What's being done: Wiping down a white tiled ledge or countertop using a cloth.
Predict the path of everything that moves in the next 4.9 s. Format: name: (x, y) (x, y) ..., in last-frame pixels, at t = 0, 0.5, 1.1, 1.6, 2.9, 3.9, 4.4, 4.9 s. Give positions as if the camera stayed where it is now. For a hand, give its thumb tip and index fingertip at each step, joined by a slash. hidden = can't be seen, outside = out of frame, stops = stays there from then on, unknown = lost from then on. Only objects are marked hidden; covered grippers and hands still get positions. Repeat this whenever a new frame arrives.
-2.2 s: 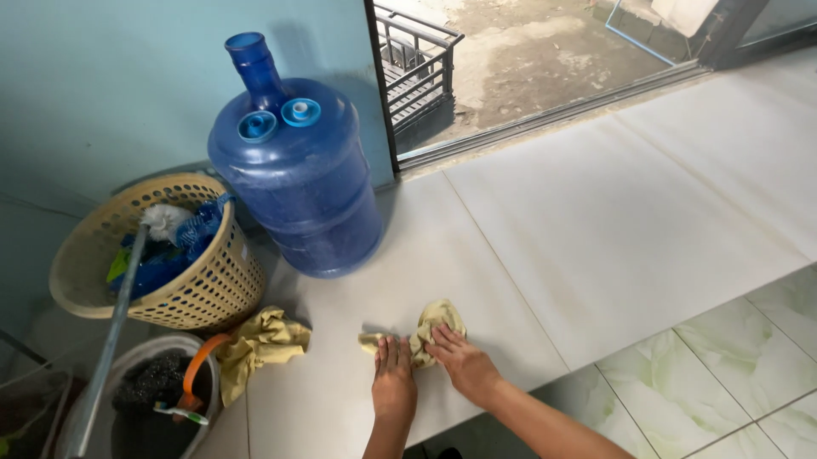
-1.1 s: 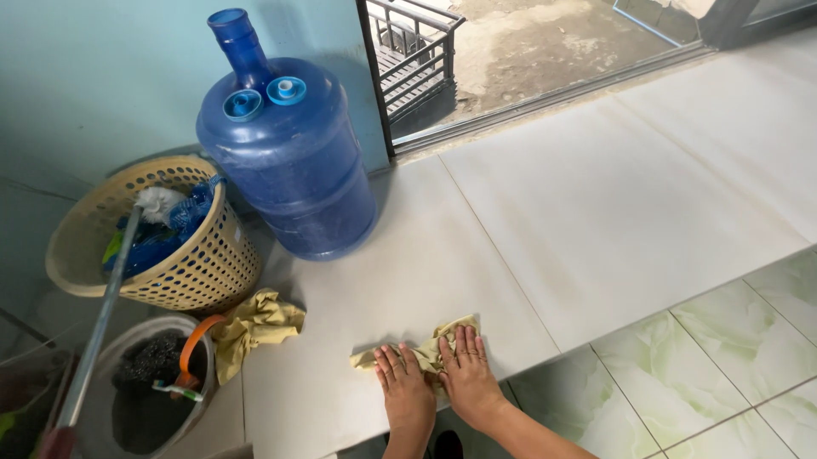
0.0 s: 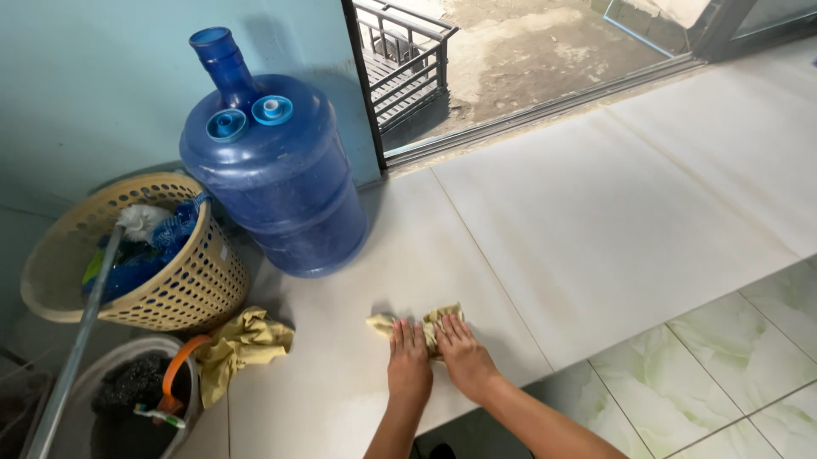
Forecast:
pale yellow cloth: (425, 330) (489, 397) (481, 347) (473, 323) (455, 211) (547, 349) (509, 316) (475, 222)
left hand: (418, 352)/(414, 324) (485, 416)/(473, 378) (488, 385)/(451, 350) (471, 338)/(447, 313) (449, 223)/(441, 205) (538, 379)/(524, 341) (509, 341)/(496, 314) (472, 239)/(465, 219)
right hand: (451, 350)/(439, 324) (522, 413)/(509, 380) (503, 367)/(510, 334) (489, 342)/(494, 308) (476, 226)/(469, 201) (570, 361)/(566, 326) (528, 339)/(517, 308) (491, 235)/(480, 215)

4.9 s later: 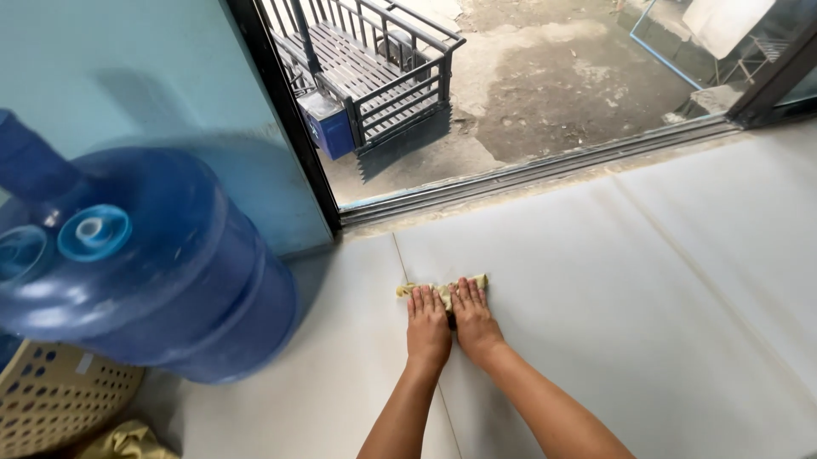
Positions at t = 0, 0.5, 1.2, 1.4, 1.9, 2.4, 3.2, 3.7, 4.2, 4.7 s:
pale yellow cloth: (446, 293) (443, 226) (473, 342) (491, 413) outside (481, 381) (458, 224) (465, 233) (498, 313) (555, 448)
left hand: (438, 315)/(433, 288) (435, 242)/(432, 221) (466, 381)/(462, 349) outside/(480, 423) outside (476, 411)/(465, 376) (455, 238)/(447, 221) (461, 259)/(456, 236) (491, 350)/(486, 321) outside
right hand: (462, 311)/(453, 284) (460, 239)/(449, 218) (503, 375)/(485, 353) (522, 452)/(507, 429) outside (510, 408)/(492, 381) (476, 240)/(465, 223) (485, 253)/(471, 237) (524, 344)/(505, 323) outside

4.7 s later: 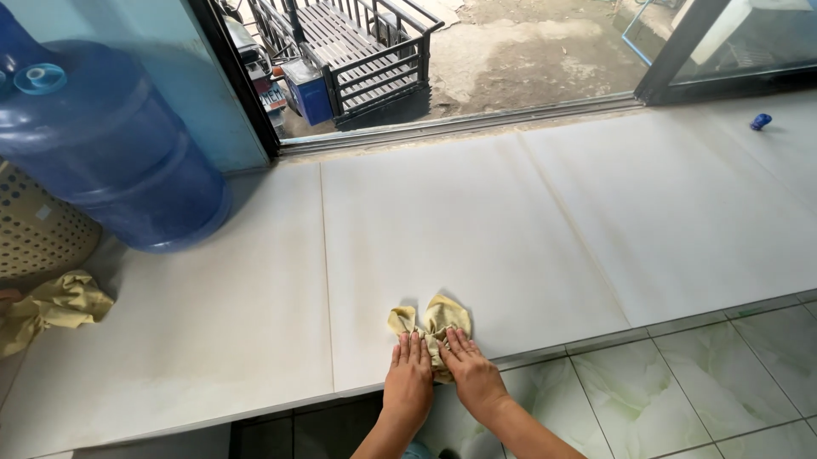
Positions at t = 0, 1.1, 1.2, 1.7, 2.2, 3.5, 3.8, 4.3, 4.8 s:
pale yellow cloth: (434, 328) (431, 193) (432, 178) (440, 170) (463, 261) (460, 192) (462, 160) (469, 187) (507, 277)
left hand: (424, 368)/(420, 337) (426, 211)/(421, 191) (428, 196)/(423, 178) (435, 193)/(431, 177) (455, 295)/(452, 271) (458, 211)/(450, 192) (461, 172)/(453, 158) (466, 212)/(459, 195) (505, 313)/(496, 287)
right hand: (459, 366)/(441, 340) (444, 211)/(437, 193) (446, 195)/(438, 181) (457, 189)/(447, 176) (486, 293)/(470, 274) (474, 206)/(465, 192) (475, 171)/(465, 160) (484, 206)/(474, 191) (534, 307)/(516, 287)

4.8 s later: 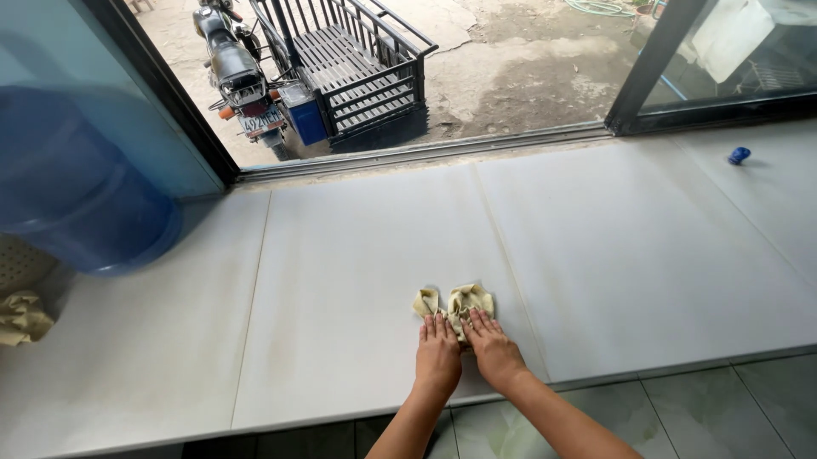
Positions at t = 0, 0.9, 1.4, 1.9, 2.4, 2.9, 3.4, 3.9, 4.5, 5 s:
pale yellow cloth: (456, 309) (462, 324) (450, 244) (450, 176) (460, 199) (479, 277) (492, 370) (481, 368) (461, 243) (461, 186)
left hand: (449, 346)/(444, 317) (466, 358)/(454, 327) (455, 265)/(445, 242) (452, 187)/(444, 173) (457, 220)/(450, 204) (474, 317)/(468, 289) (489, 421)/(478, 385) (478, 405)/(469, 376) (463, 267)/(452, 243) (463, 195)/(454, 183)
right hand: (480, 341)/(464, 319) (481, 351)/(469, 328) (470, 258)/(458, 240) (463, 187)/(456, 171) (472, 219)/(465, 205) (502, 311)/(486, 290) (527, 419)/(505, 386) (501, 410)/(493, 375) (477, 261)/(467, 240) (474, 199)/(469, 184)

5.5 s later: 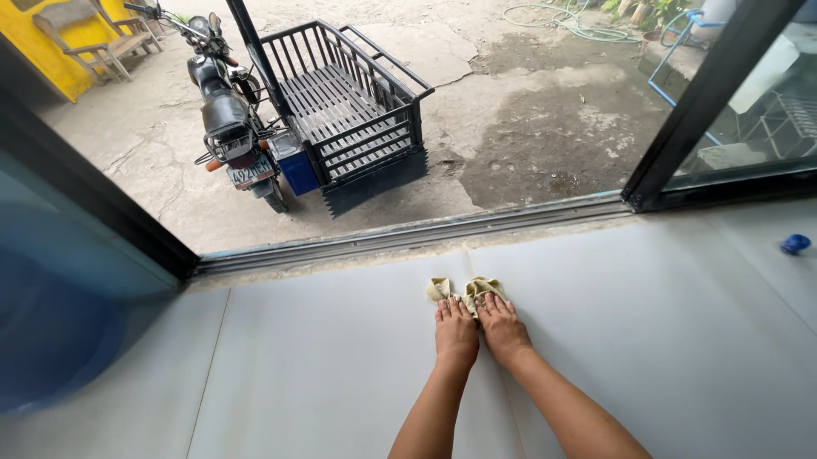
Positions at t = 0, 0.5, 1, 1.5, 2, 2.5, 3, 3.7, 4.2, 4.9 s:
pale yellow cloth: (468, 295) (505, 440) outside (512, 458) (482, 337) (472, 258) (491, 292) outside outside (519, 313)
left hand: (466, 322)/(458, 301) outside/(492, 448) outside outside (486, 369)/(474, 338) (475, 274)/(463, 255) (491, 318)/(480, 296) outside outside (523, 342)/(507, 312)
right hand: (487, 319)/(479, 302) outside/(520, 458) outside outside (502, 362)/(490, 336) (489, 274)/(478, 255) (513, 317)/(501, 302) outside outside (540, 335)/(525, 316)

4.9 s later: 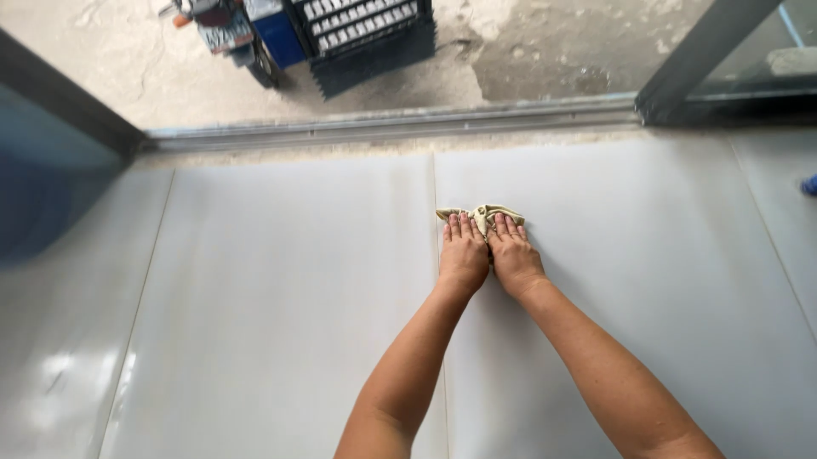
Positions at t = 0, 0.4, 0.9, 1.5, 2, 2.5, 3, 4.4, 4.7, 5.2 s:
pale yellow cloth: (481, 219) (488, 169) (495, 224) (554, 441) (547, 399) (546, 283) (538, 173) (610, 440) (604, 408) (595, 244)
left hand: (479, 248)/(470, 217) (484, 184)/(476, 162) (485, 255)/(482, 229) outside/(538, 447) (538, 437)/(533, 397) (537, 312)/(535, 279) (539, 191)/(528, 166) outside/(595, 444) (595, 447)/(591, 403) (594, 274)/(584, 243)
right hand: (499, 243)/(488, 223) (505, 192)/(494, 172) (515, 257)/(502, 238) outside (577, 441)/(558, 411) (568, 313)/(553, 288) (555, 193)/(543, 176) outside (632, 452)/(614, 423) (611, 269)/(600, 250)

